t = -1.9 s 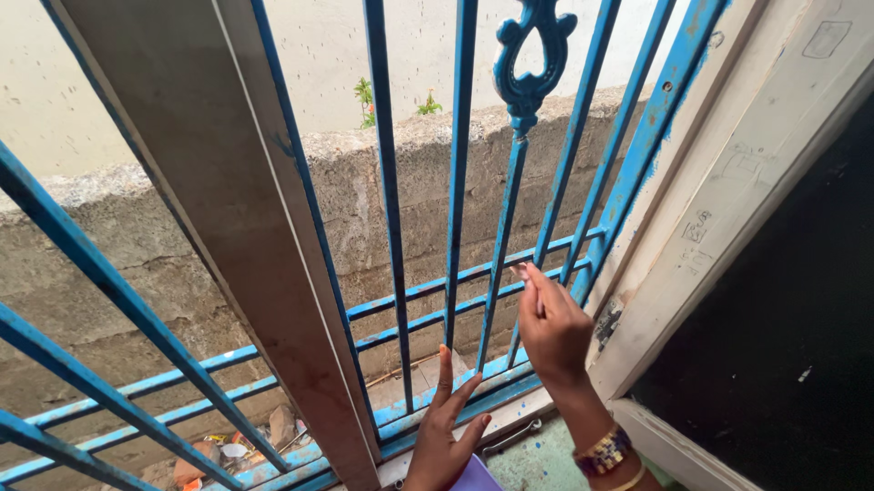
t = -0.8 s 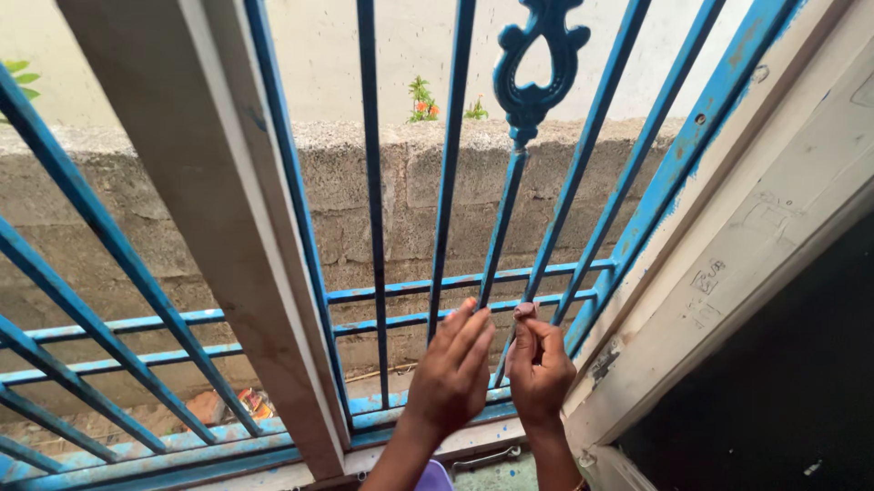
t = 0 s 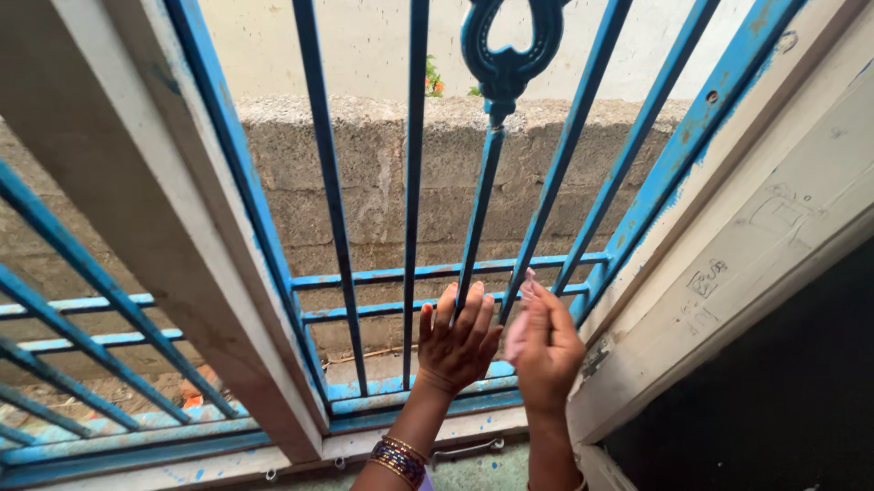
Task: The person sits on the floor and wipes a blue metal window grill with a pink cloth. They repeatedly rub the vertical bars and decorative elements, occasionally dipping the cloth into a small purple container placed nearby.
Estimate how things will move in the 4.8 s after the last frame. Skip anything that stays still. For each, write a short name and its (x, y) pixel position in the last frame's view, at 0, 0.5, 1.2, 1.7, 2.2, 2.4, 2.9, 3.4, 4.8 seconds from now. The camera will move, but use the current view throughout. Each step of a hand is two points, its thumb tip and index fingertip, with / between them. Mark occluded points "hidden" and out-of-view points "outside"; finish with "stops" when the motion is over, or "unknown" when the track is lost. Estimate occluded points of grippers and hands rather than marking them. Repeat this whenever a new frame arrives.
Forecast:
pink cloth: (519, 325) (517, 298) (507, 321) (490, 307) (483, 298) (488, 304) (480, 329) (502, 362) (481, 371)
left hand: (494, 326)/(488, 295) (473, 335)/(465, 308) (482, 321)/(467, 292) (476, 321)/(465, 293) (462, 320)/(456, 289) (451, 323)/(458, 290) (467, 323)/(460, 290) stops
right hand: (538, 305)/(532, 288) (522, 291)/(521, 297) (502, 319)/(509, 323) (482, 312)/(490, 321) (478, 311)/(480, 283) (485, 320)/(488, 299) (480, 347)/(480, 336) (516, 334)/(510, 322) (484, 363)/(483, 354)

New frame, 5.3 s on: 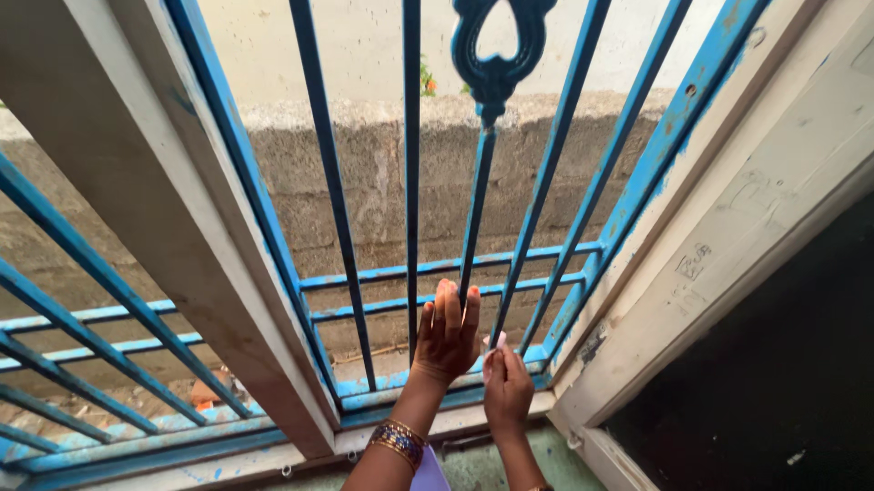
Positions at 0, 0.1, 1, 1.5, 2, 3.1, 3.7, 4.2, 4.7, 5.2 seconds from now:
pink cloth: (494, 348) (498, 342) (493, 357) (495, 355) (498, 348) (496, 383) (485, 382) (448, 373) (447, 373) (443, 368)
left hand: (462, 313)/(470, 287) (466, 315)/(470, 287) (468, 314)/(473, 288) (469, 318)/(474, 289) (466, 313)/(474, 287) (459, 313)/(478, 285) (466, 314)/(476, 285) (418, 404)/(423, 369) (410, 392)/(396, 346) (410, 392)/(400, 348)
right hand: (497, 344)/(489, 348) (502, 334)/(493, 339) (496, 351)/(492, 349) (492, 352)/(491, 352) (494, 344)/(492, 346) (498, 375)/(502, 370) (481, 383)/(486, 367) (452, 379)/(450, 360) (447, 371)/(446, 358) (448, 372)/(444, 359)

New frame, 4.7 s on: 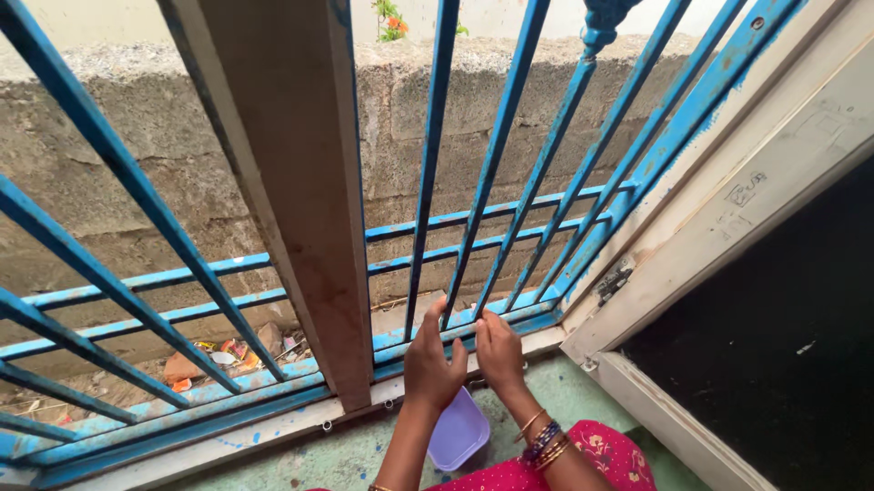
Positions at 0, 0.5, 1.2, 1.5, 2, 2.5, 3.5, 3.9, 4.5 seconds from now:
pink cloth: (481, 321) (478, 316) (481, 333) (463, 311) (458, 315) (452, 336) (434, 328) (422, 330) (420, 332)
left hand: (458, 340)/(442, 298) (459, 340)/(444, 300) (446, 326)/(446, 296) (451, 330)/(446, 298) (446, 330)/(442, 293) (437, 322)/(440, 294) (408, 313)/(407, 313) (405, 309)/(412, 298) (400, 314)/(407, 294)
right hand: (480, 318)/(478, 307) (483, 319)/(478, 308) (492, 340)/(486, 325) (468, 324)/(464, 304) (475, 328)/(464, 310) (453, 334)/(449, 322) (441, 351)/(435, 325) (422, 330)/(415, 323) (416, 337)/(407, 329)

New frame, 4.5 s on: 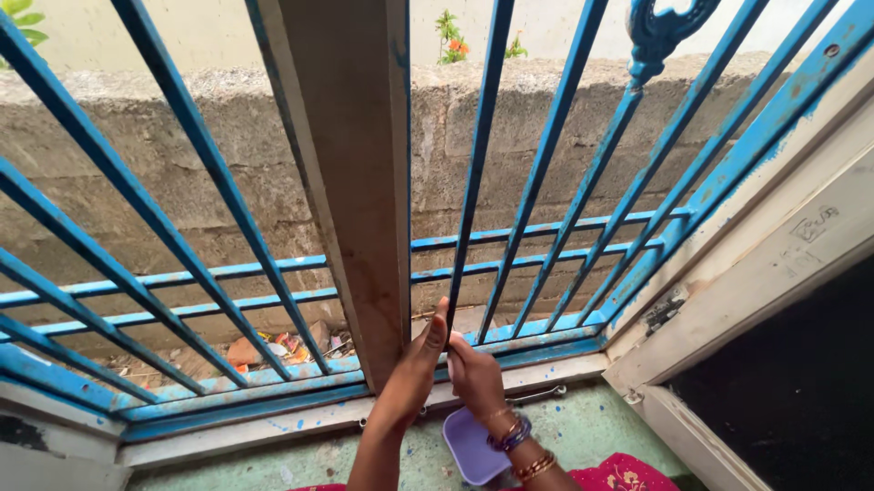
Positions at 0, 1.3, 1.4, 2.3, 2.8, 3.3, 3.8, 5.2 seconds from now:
pink cloth: (455, 341) hidden hidden hidden hidden (492, 323) (482, 351) (489, 339)
left hand: (436, 320)/(444, 302) (442, 325)/(446, 299) (442, 328)/(446, 299) (442, 325)/(444, 297) (475, 341)/(440, 313) (490, 334)/(483, 312) (459, 320)/(478, 294) (461, 324)/(475, 301)
right hand: (451, 346)/(442, 337) (422, 359)/(429, 366) (431, 368)/(432, 375) (446, 337)/(445, 329) (473, 356)/(466, 342) (489, 327)/(484, 313) (485, 363)/(483, 348) (486, 341)/(483, 331)

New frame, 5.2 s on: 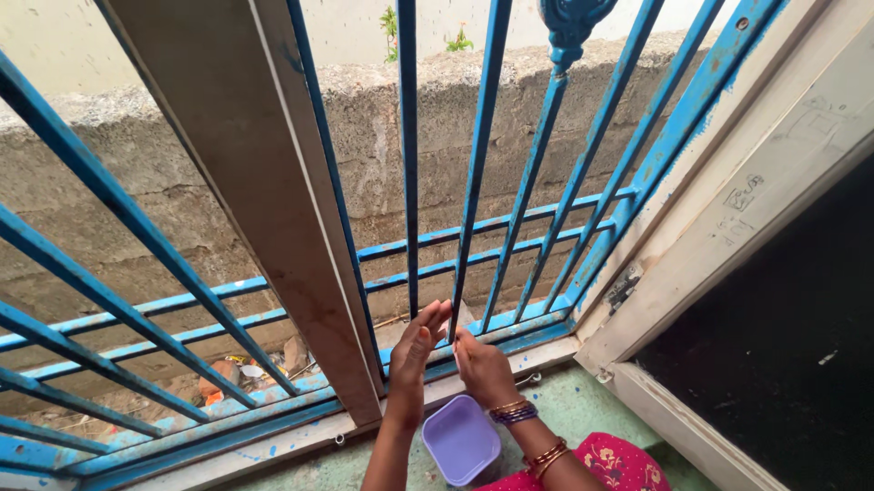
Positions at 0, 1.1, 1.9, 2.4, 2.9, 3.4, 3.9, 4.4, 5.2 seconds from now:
pink cloth: (457, 338) (481, 319) (498, 321) (507, 310) (509, 321) (507, 321) (523, 326) (501, 325) (550, 299)
left hand: (422, 329)/(437, 303) (464, 337)/(475, 314) (472, 349)/(474, 315) (493, 357)/(488, 321) (484, 349)/(483, 320) (480, 346)/(482, 319) (476, 343)/(485, 321) (479, 345)/(487, 322) (488, 348)/(491, 320)
right hand: (454, 340)/(451, 330) (491, 322)/(486, 315) (503, 330)/(501, 320) (518, 310)/(512, 305) (518, 317)/(516, 317) (507, 311)/(495, 311) (528, 324)/(524, 320) (508, 331)/(504, 321) (552, 295)/(555, 289)

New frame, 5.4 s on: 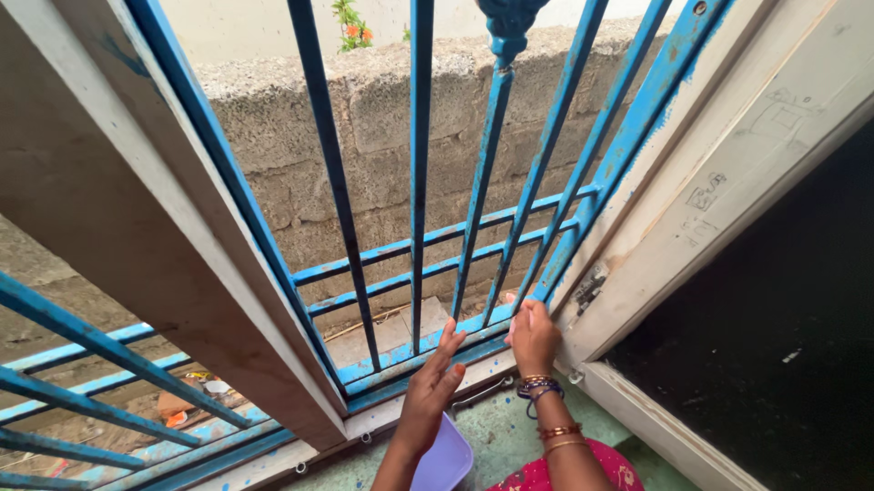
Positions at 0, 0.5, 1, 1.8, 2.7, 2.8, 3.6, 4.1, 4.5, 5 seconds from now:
pink cloth: (511, 314) (513, 310) (504, 310) (510, 350) (451, 349) (447, 348) (465, 342) hidden hidden hidden
left hand: (461, 368)/(462, 333) (456, 368)/(462, 334) (447, 364)/(457, 335) (437, 364)/(441, 337) (439, 367)/(438, 342) (444, 371)/(442, 343) (399, 372)/(398, 355) (362, 373)/(368, 346) (363, 374)/(368, 337) (370, 375)/(367, 338)
right hand: (520, 307)/(518, 305) (524, 302)/(519, 302) (499, 319)/(505, 314) (515, 344)/(508, 343) (457, 358)/(453, 353) (450, 364)/(445, 358) (462, 344)/(464, 346) (379, 385)/(381, 381) (389, 401)/(386, 391) (398, 389)/(402, 384)

